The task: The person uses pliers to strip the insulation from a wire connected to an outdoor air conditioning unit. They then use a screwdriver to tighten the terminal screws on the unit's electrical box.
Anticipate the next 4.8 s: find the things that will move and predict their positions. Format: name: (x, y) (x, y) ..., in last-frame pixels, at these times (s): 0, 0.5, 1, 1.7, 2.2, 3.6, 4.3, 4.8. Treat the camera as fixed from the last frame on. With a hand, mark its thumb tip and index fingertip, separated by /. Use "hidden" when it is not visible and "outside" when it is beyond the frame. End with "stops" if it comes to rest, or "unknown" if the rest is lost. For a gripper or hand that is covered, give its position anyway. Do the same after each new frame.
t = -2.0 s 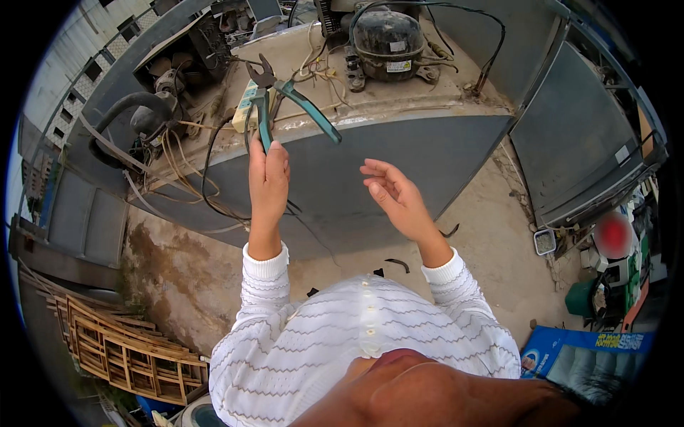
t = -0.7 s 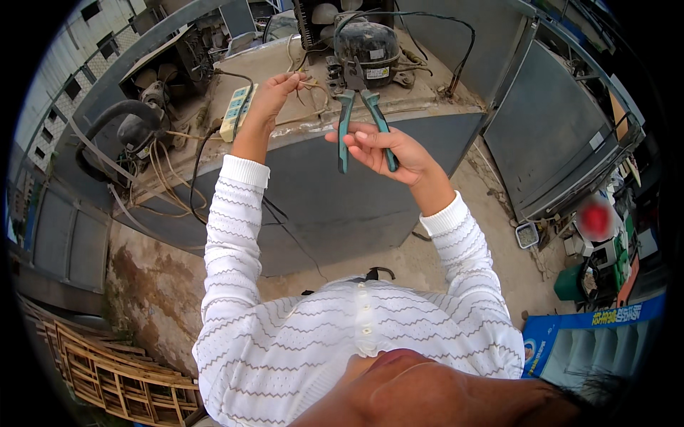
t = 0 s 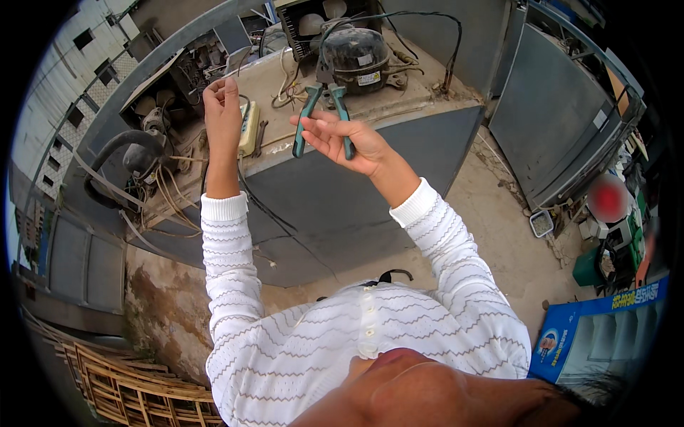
left hand: (230, 79)/(229, 83) (305, 131)/(306, 120) (304, 132)/(313, 146) (314, 133)/(326, 140) (299, 127)/(317, 139) (319, 136)/(313, 147) (332, 140)/(314, 151) (345, 148)/(324, 133)
right hand: (321, 121)/(304, 114) (319, 131)/(300, 114) (330, 128)/(312, 118) (331, 128)/(315, 119) (311, 121)/(307, 122) (307, 119)/(310, 115) (308, 116)/(298, 117) (313, 115)/(304, 113)

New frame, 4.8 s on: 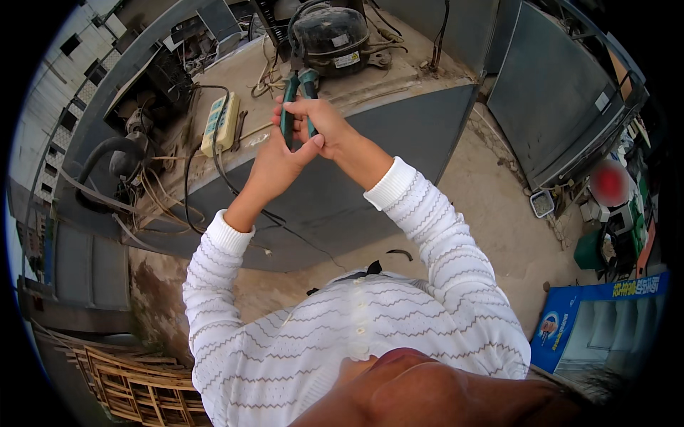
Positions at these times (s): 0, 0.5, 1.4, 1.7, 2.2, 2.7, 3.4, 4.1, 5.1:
green-handled pliers: (299, 89) (299, 89) (304, 88) (309, 86) (309, 104) (294, 91) (280, 89) (286, 90) (289, 89)
left hand: (320, 137)/(301, 121) (316, 141)/(297, 118) (313, 144)/(306, 138) (283, 145)/(294, 151) (296, 137)/(312, 131) (284, 118)/(299, 121) (299, 141)/(277, 131) (287, 140)/(285, 130) (285, 131)/(296, 138)
right hand: (286, 104)/(278, 102) (286, 105)/(281, 102) (298, 96)/(286, 93) (313, 93)/(291, 97) (318, 123)/(285, 120) (293, 102)/(274, 102) (269, 95)/(262, 92) (263, 108)/(264, 106) (268, 108)/(271, 114)

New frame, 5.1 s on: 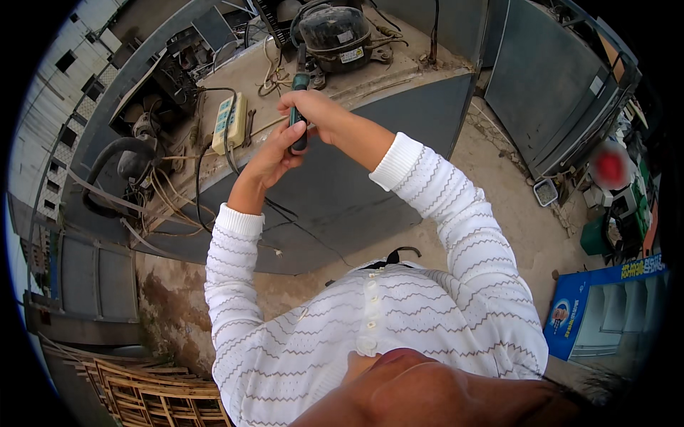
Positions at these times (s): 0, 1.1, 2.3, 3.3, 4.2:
left hand: (298, 121)/(308, 130) (289, 117)/(297, 120) (324, 130)/(298, 126) (296, 126)/(302, 129) (304, 137)/(304, 135)
right hand: (280, 102)/(283, 108) (274, 93)/(277, 105) (287, 81)/(283, 88) (280, 97)/(282, 101) (276, 99)/(279, 108)

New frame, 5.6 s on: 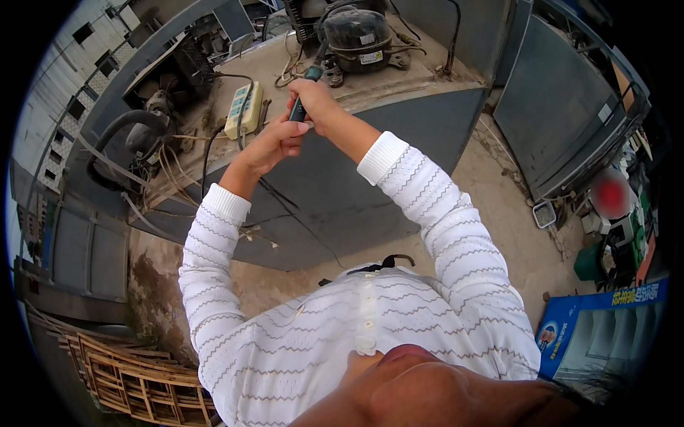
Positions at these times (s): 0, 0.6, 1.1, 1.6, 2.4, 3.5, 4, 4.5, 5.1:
green-handled pliers: (311, 76) (330, 74) (326, 81) (332, 77) (328, 80) (372, 125) (476, 189) (499, 231) (506, 318)
long bent black tube: (456, 9) (456, 9) (456, 9) (456, 9) (456, 9) (456, 9) (432, 8) (508, 29) (519, 35)
left hand: (305, 125)/(310, 123) (349, 118)/(320, 129) (337, 128)/(336, 132) (355, 121)/(327, 125) (314, 113)/(324, 128) (306, 52)/(297, 44) (364, 63)/(372, 53) (559, 162)/(555, 111) (564, 118)/(568, 94)
right hand: (289, 85)/(291, 95) (316, 78)/(309, 80) (306, 97)/(310, 104) (323, 79)/(316, 86) (309, 94)/(305, 92) (361, 137)/(350, 125) (467, 193)/(462, 178) (494, 234)/(492, 220) (504, 318)/(510, 309)

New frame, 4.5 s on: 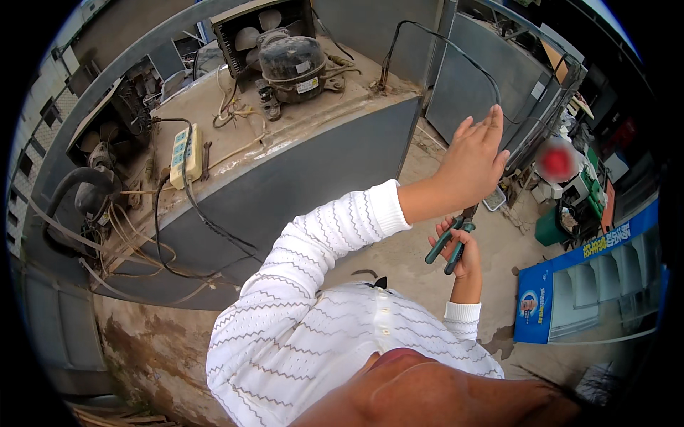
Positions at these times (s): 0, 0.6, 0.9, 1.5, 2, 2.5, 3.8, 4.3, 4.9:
green-handled pliers: (457, 228) (484, 304) (491, 296) (459, 222) (367, 173) (237, 138) (207, 128) stops
small dark metal wrench: (206, 160) (206, 160) (206, 160) (206, 160) (206, 160) (206, 160) (360, 112) (364, 92) (348, 90)
left hand: (506, 155)/(496, 109) (500, 108)/(502, 85) (500, 107)/(501, 82) (347, 105)/(341, 84) (179, 181)/(167, 172) (210, 178)/(197, 181) (270, 116)/(261, 104) (241, 133)/(236, 126) (239, 134)/(228, 121)
right hand: (452, 232)/(447, 219) (482, 304)/(485, 294) (495, 291)/(495, 285) (461, 210)/(459, 212) (370, 196)/(360, 187) (255, 153)/(251, 137) (372, 123)/(366, 125) (373, 95)/(375, 97) (363, 98)/(366, 98)

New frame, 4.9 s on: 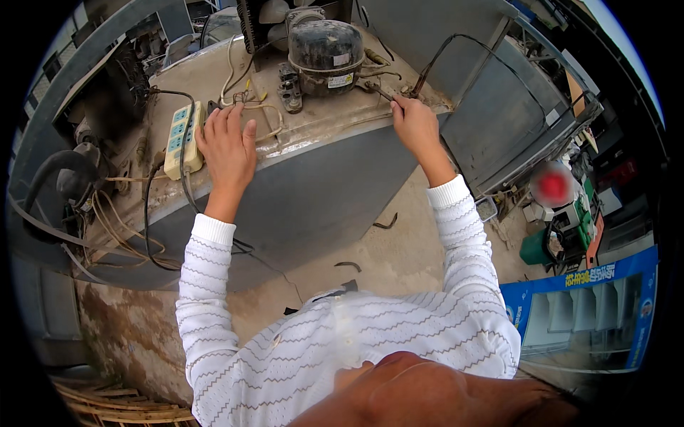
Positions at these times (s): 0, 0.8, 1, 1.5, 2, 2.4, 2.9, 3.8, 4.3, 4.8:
small dark metal wrench: (383, 93) (376, 90) (376, 89) (375, 88) (380, 85) (389, 86) (376, 86) (388, 92) (382, 94) (361, 90)
right hand: (395, 104)/(397, 104) (386, 106)/(383, 92) (383, 103)/(381, 91) (386, 101)/(383, 90) (394, 94)/(383, 81) (405, 98)/(395, 86) (392, 95)/(385, 87) (397, 92)/(393, 99) (390, 97)/(381, 100) (358, 101)/(354, 91)

